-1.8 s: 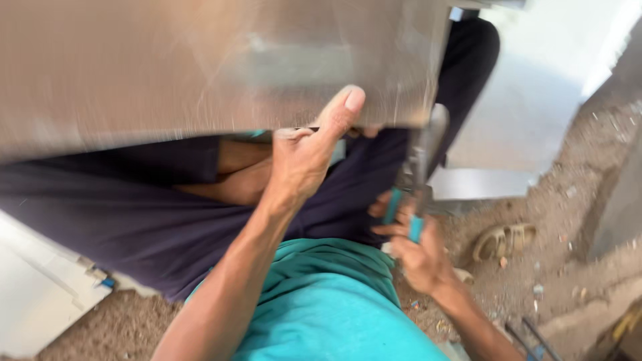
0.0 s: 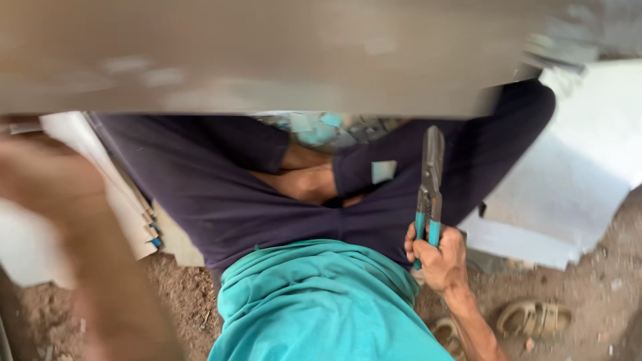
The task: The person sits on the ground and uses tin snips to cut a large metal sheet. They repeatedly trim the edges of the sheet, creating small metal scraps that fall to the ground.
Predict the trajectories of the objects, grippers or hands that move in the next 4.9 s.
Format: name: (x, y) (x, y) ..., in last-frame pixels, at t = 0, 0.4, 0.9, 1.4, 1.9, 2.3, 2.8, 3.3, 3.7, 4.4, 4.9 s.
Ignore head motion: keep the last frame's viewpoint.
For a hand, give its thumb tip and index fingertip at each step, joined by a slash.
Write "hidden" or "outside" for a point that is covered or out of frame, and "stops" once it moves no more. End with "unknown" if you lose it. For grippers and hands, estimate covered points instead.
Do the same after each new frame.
tin snips with teal handles: (429, 193) (357, 192) (328, 171) (337, 167) (436, 193) (447, 183) (434, 187) (418, 196) (387, 193) (383, 167) (410, 183)
large metal sheet: (271, 55) (394, 57) (359, 64) (387, 64) (335, 60) (366, 71) (377, 73) (316, 65) (446, 70) (406, 77) (445, 80)
left hand: outside/(20, 93) (279, 119)/(286, 117) (277, 122)/(279, 121) (277, 14)/(270, 74) (436, 115)/(425, 115) (458, 131)/(451, 125) (471, 105)/(449, 100) (323, 116)/(326, 113) (327, 116)/(335, 120) (333, 132)/(336, 131) (354, 58)/(363, 77)
right hand: (416, 246)/(407, 242) (368, 265)/(342, 219) (334, 250)/(313, 216) (342, 238)/(337, 242) (416, 258)/(400, 217) (422, 247)/(411, 209) (433, 234)/(428, 232) (423, 247)/(418, 245) (395, 261)/(379, 238) (390, 240)/(374, 223) (424, 242)/(408, 226)

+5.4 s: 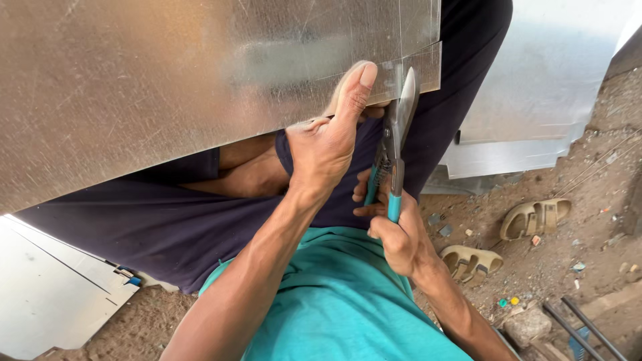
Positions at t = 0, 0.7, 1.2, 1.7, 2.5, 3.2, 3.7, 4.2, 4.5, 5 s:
tin snips with teal handles: (394, 145) (403, 137) (418, 173) (359, 167) (296, 208) (306, 192) (304, 206) (334, 181) (330, 186) (346, 175)
large metal sheet: (201, 75) (212, 82) (137, 54) (130, 18) outside outside stops
left hand: (366, 87)/(362, 71) (385, 87)/(385, 68) (374, 116)/(352, 101) (75, 220)/(69, 186) outside (209, 273)/(215, 242) (472, 283)/(459, 245) (393, 272)/(362, 224) outside (170, 188)/(188, 182)
right hand: (378, 224)/(361, 181) (378, 204)/(369, 198) (400, 227)/(392, 218) (368, 229)/(355, 217) (331, 261)/(318, 253) (322, 247)/(318, 243) (324, 259)/(311, 253) (351, 231)/(339, 226) (351, 231)/(338, 231) (359, 231)/(345, 227)

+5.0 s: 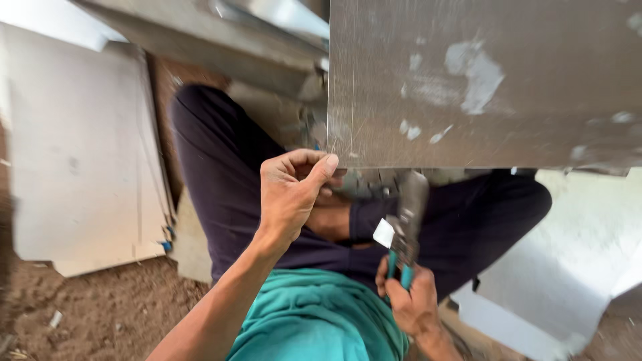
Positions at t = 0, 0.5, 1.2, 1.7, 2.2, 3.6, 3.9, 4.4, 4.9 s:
tin snips with teal handles: (405, 233) (375, 203) (369, 196) (450, 231) (462, 230) (437, 240) (384, 216) (358, 183) (372, 184)
large metal sheet: (481, 82) (482, 124) (464, 133) (305, 97) (308, 122) (328, 104) (455, 90) (468, 100) (471, 107)
left hand: (331, 156)/(336, 161) (345, 149)/(351, 146) (353, 94)/(344, 118) (422, 133)/(416, 157) (456, 182)/(453, 175) (226, 102)/(247, 88) (313, 142)/(320, 141) (314, 140)/(314, 137) (326, 78)/(320, 108)
right hand: (391, 279)/(379, 271) (361, 269)/(348, 228) (362, 250)/(353, 242) (426, 281)/(417, 244) (435, 279)/(430, 243) (426, 290)/(416, 285) (389, 285)/(370, 251) (354, 247)/(343, 215) (370, 240)/(363, 237)

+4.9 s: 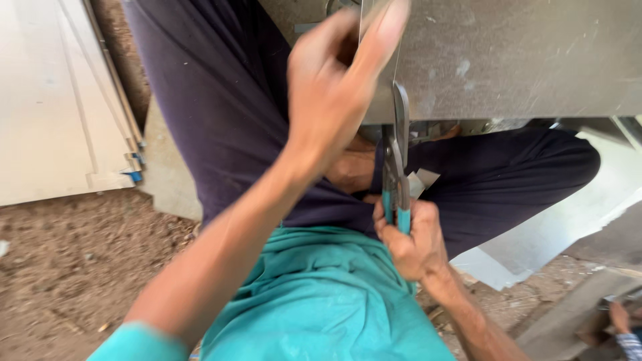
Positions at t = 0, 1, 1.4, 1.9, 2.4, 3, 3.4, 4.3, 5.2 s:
tin snips with teal handles: (397, 160) (487, 195) (486, 193) (481, 219) (457, 206) (491, 224) (425, 194) (420, 167) (470, 202)
large metal sheet: (502, 58) (414, 62) (427, 65) (414, 9) outside (578, 59) (625, 78) (558, 87) (425, 20)
left hand: (394, 19)/(370, 67) (512, 152)/(510, 134) (523, 158)/(515, 141) (556, 143)/(547, 134) (490, 173)/(488, 124) (404, 40)/(403, 67) (435, 95)/(434, 84) (431, 102)/(426, 99) (484, 134)/(475, 146)
right hand: (389, 227)/(380, 222) (443, 244)/(442, 203) (442, 230)/(437, 222) (452, 258)/(449, 249) (444, 252)/(440, 239) (446, 265)/(437, 250) (413, 280)/(385, 231) (403, 239)/(383, 204) (444, 267)/(430, 224)

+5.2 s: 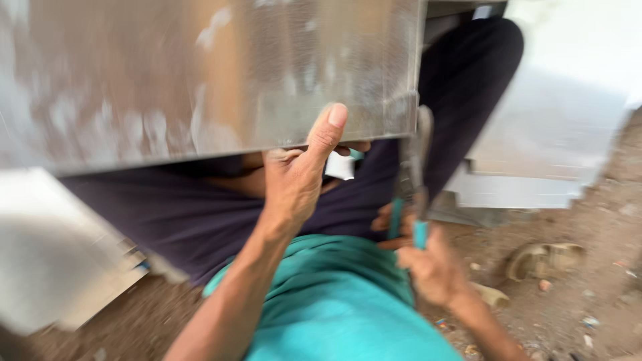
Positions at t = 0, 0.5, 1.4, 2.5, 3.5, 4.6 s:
tin snips with teal handles: (412, 178) (420, 177) (446, 189) (342, 183) (457, 201) (460, 194)
large metal sheet: (211, 78) (271, 79) (225, 91) (345, 71) (286, 59) (288, 52)
left hand: (343, 129)/(355, 137) (405, 129)/(402, 116) (422, 141)/(404, 116) (262, 157)/(274, 151) (418, 121)/(417, 115) (448, 122)/(450, 114)
right hand: (408, 260)/(387, 217) (406, 250)/(392, 209) (420, 244)/(411, 235) (357, 262)/(337, 226) (413, 265)/(402, 219) (452, 233)/(458, 230)

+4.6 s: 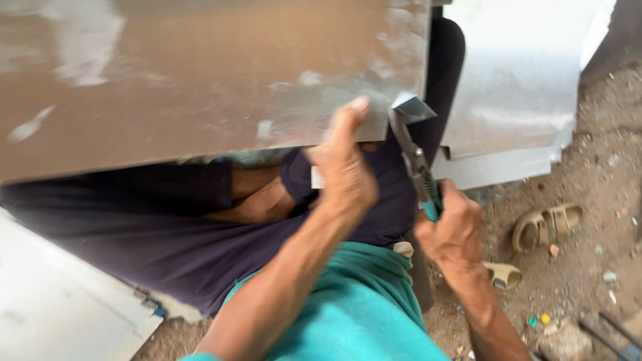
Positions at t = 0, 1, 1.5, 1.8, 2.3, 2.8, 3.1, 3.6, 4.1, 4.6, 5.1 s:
tin snips with teal handles: (416, 165) hidden hidden hidden (305, 195) (231, 300) (240, 281) (359, 219) (366, 219) (360, 216) (268, 220)
large metal sheet: hidden outside outside outside outside outside outside outside (513, 98) stops
large metal sheet: (211, 78) outside outside outside outside outside outside outside outside outside hidden
large metal sheet: hidden outside outside outside outside outside outside outside outside outside (247, 17)
left hand: (371, 101)/(374, 94) outside outside/(18, 295) outside/(17, 289) outside outside outside outside (61, 19)/(40, 5) outside (122, 233)/(129, 215)

